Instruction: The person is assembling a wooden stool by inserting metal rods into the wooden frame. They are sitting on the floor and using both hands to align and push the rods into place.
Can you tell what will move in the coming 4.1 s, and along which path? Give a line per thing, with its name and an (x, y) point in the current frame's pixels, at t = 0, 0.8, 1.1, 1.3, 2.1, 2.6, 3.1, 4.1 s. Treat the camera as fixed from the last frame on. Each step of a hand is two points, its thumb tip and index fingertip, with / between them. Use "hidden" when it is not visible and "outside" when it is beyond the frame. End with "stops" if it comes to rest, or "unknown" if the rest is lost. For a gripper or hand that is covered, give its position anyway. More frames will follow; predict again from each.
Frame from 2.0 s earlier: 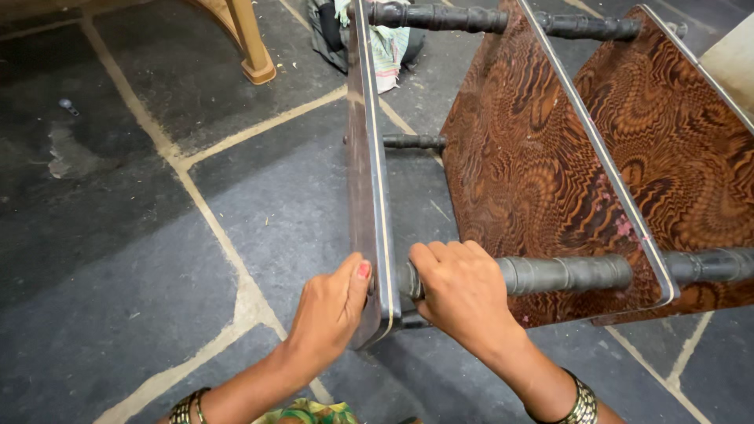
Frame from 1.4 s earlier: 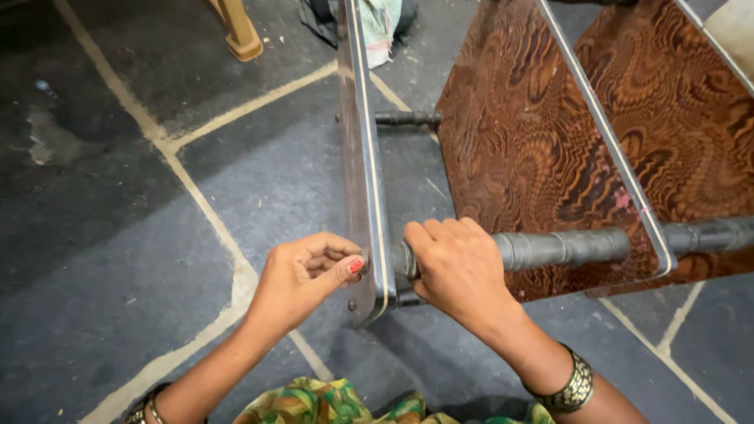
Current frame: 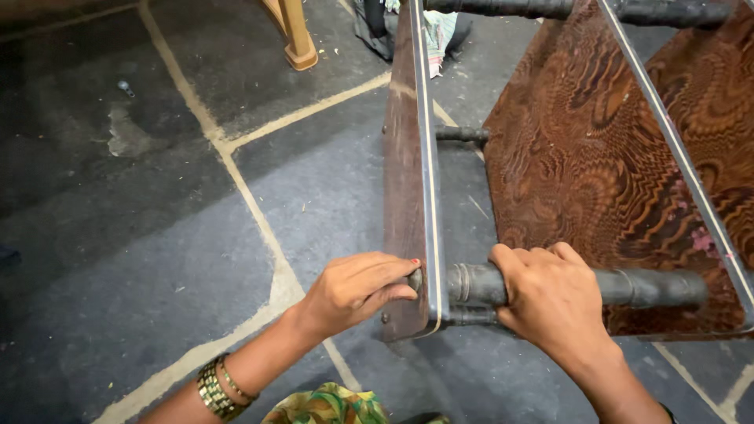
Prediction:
dark grey turned rod: (577, 287) (550, 289) (551, 284) (560, 281) (578, 281) (576, 282) (567, 282) (570, 284)
small grey screw cap: (415, 280) (392, 276) (394, 270) (401, 270) (419, 272) (414, 273) (404, 275) (404, 277)
left hand: (415, 297)/(415, 262) (401, 294)/(400, 259) (399, 291)/(397, 257) (407, 283)/(404, 254) (418, 277)/(411, 256) (416, 289)/(412, 260) (403, 255)/(384, 290) (398, 290)/(400, 271)
right hand: (504, 299)/(499, 266) (475, 312)/(483, 268) (487, 310)/(480, 278) (477, 261)/(481, 245) (479, 274)/(469, 259) (479, 274)/(475, 265) (471, 274)/(468, 269) (469, 280)/(468, 273)

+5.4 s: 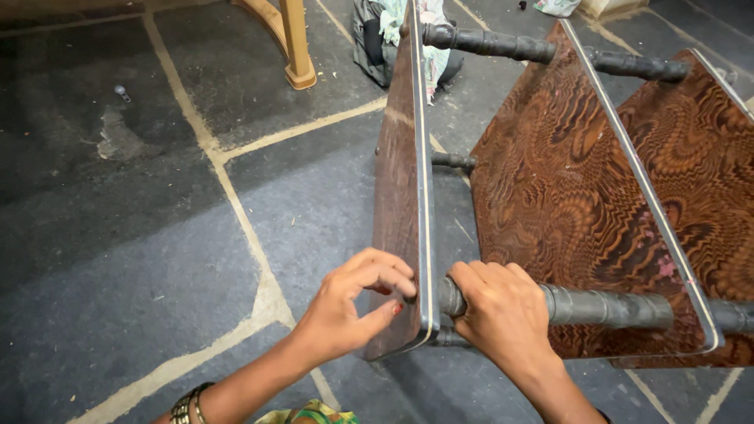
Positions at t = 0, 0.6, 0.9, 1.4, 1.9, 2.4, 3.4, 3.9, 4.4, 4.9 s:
dark grey turned rod: (556, 304) (556, 303) (554, 302) (554, 300) (564, 312) (540, 291) (538, 294) (523, 289) (512, 294) (518, 298)
left hand: (405, 306)/(409, 278) (393, 279)/(392, 264) (407, 302)/(407, 290) (403, 302)/(403, 285) (409, 310)/(409, 287) (401, 298)/(403, 266) (401, 291)/(392, 231) (510, 316)/(491, 273) (482, 303)/(484, 282) (466, 280)/(472, 283)
right hand: (467, 302)/(462, 287) (466, 300)/(463, 287) (463, 302)/(463, 286) (454, 303)/(455, 274) (478, 307)/(478, 277) (474, 287)/(474, 256) (498, 295)/(498, 275) (543, 283)/(553, 269) (527, 308)/(537, 296) (519, 296)/(522, 279)

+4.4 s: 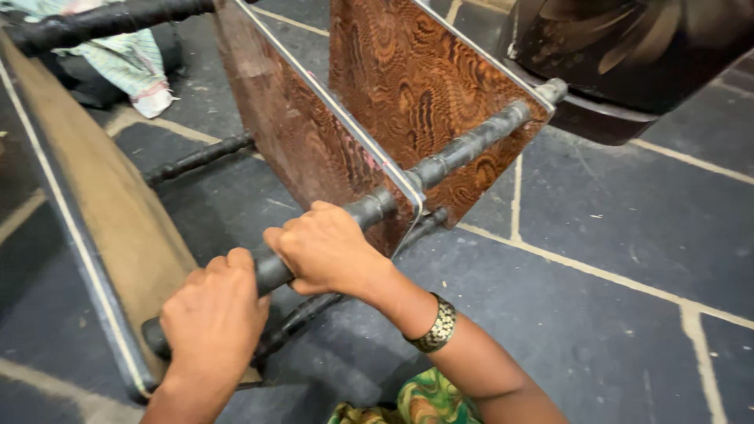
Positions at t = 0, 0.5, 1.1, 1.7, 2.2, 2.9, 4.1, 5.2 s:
dark grey turned rod: (271, 269) (271, 273) (275, 267) (271, 252) (281, 262) (268, 258) stops
dark grey turned rod: (300, 316) (300, 316) (300, 316) (300, 316) (300, 316) (300, 316) hidden (315, 320)
left hand: (258, 294)/(237, 279) (226, 286)/(229, 287) (234, 291)/(233, 284) (200, 388)/(135, 382) (220, 406)/(84, 380) outside (299, 316)/(280, 302) (311, 312)/(297, 302)
right hand: (296, 268)/(292, 254) (271, 269)/(253, 257) (278, 273)/(261, 261) (242, 280)/(220, 259) (253, 299)/(238, 280) (310, 312)/(290, 298) (317, 307)/(309, 291) (312, 306)/(300, 289)

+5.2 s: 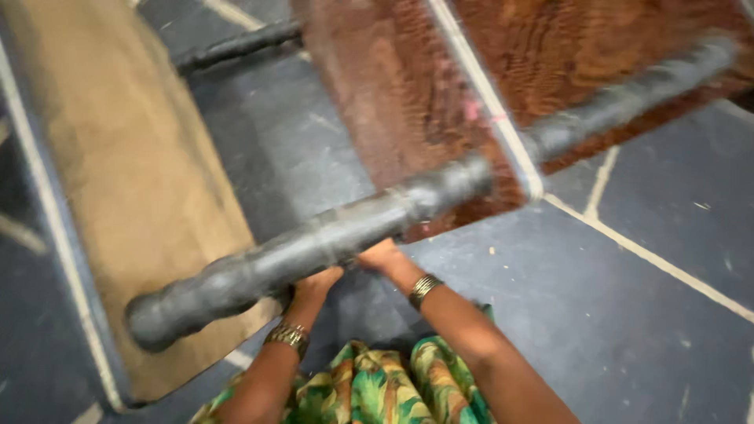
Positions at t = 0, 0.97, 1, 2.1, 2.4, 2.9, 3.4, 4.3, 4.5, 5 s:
dark grey turned rod: (324, 241) (324, 241) (324, 241) (324, 241) (324, 241) (324, 241) (324, 241) (324, 241) (324, 241) (323, 224)
dark grey turned rod: (348, 261) hidden hidden (303, 261) (311, 259) (313, 251) (341, 264) (294, 300) stops
dark grey turned rod: hidden (436, 226) (438, 228) (452, 191) (451, 196) (454, 193) (462, 196) (493, 210) (493, 210) hidden
left hand: (345, 253)/(331, 237) (371, 252)/(363, 237) (371, 252)/(363, 238) (380, 234)/(368, 222) (385, 231)/(368, 220) (385, 236)/(366, 219) (391, 234)/(378, 207) (378, 289)/(383, 273) (379, 279)/(378, 267) (248, 258)/(242, 217)
right hand: (347, 246)/(337, 225) (412, 230)/(410, 221) (410, 228)/(407, 215) (406, 217)/(402, 213) (403, 221)/(403, 222) (405, 212)/(406, 206) (401, 211)/(401, 202) (449, 254)/(449, 270) (382, 250)/(358, 244) (340, 256)/(304, 204)

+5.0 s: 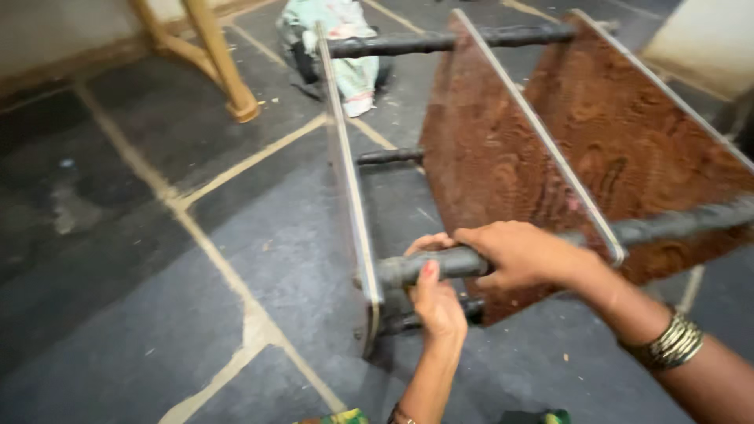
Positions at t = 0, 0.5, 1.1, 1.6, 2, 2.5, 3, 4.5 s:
dark grey turned rod: (477, 258) (490, 265) (489, 267) (480, 257) (475, 257) (476, 263) (480, 263) (498, 265)
left hand: (430, 263)/(426, 242) (426, 251)/(426, 258) (415, 248)/(418, 252) (420, 254)/(423, 246) (427, 272)/(416, 241) (410, 262)/(404, 257) (419, 271)/(422, 265) (452, 281)/(441, 266)
right hand: (477, 288)/(459, 248) (472, 276)/(466, 248) (479, 277)/(475, 257) (474, 267)/(471, 231) (480, 266)/(483, 250) (480, 270)/(483, 256) (480, 281)/(481, 253) (446, 271)/(450, 257)

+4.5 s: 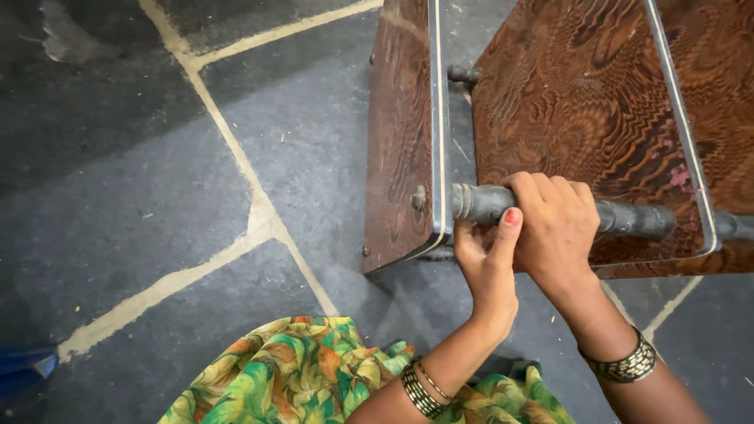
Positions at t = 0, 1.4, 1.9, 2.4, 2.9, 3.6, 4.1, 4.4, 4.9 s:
dark grey turned rod: (563, 212) (554, 198) stops
dark grey turned rod: (445, 253) (440, 250) (458, 244) hidden hidden hidden (440, 246) (444, 244) (440, 251)
left hand: (508, 219)/(492, 199) (386, 277)/(385, 272) (360, 237)/(360, 238) (369, 242)/(367, 237) (366, 244)/(364, 238) (362, 250)/(361, 243) (435, 283)/(433, 284) (448, 237)/(448, 220) (431, 247)/(431, 232)
right hand: (500, 205)/(511, 191) (414, 260)/(423, 257) (408, 250)/(405, 224) (409, 240)/(411, 215) (408, 248)/(411, 227) (395, 248)/(400, 231) (444, 263)/(448, 240) (448, 258)/(451, 237) (449, 255)/(449, 243)

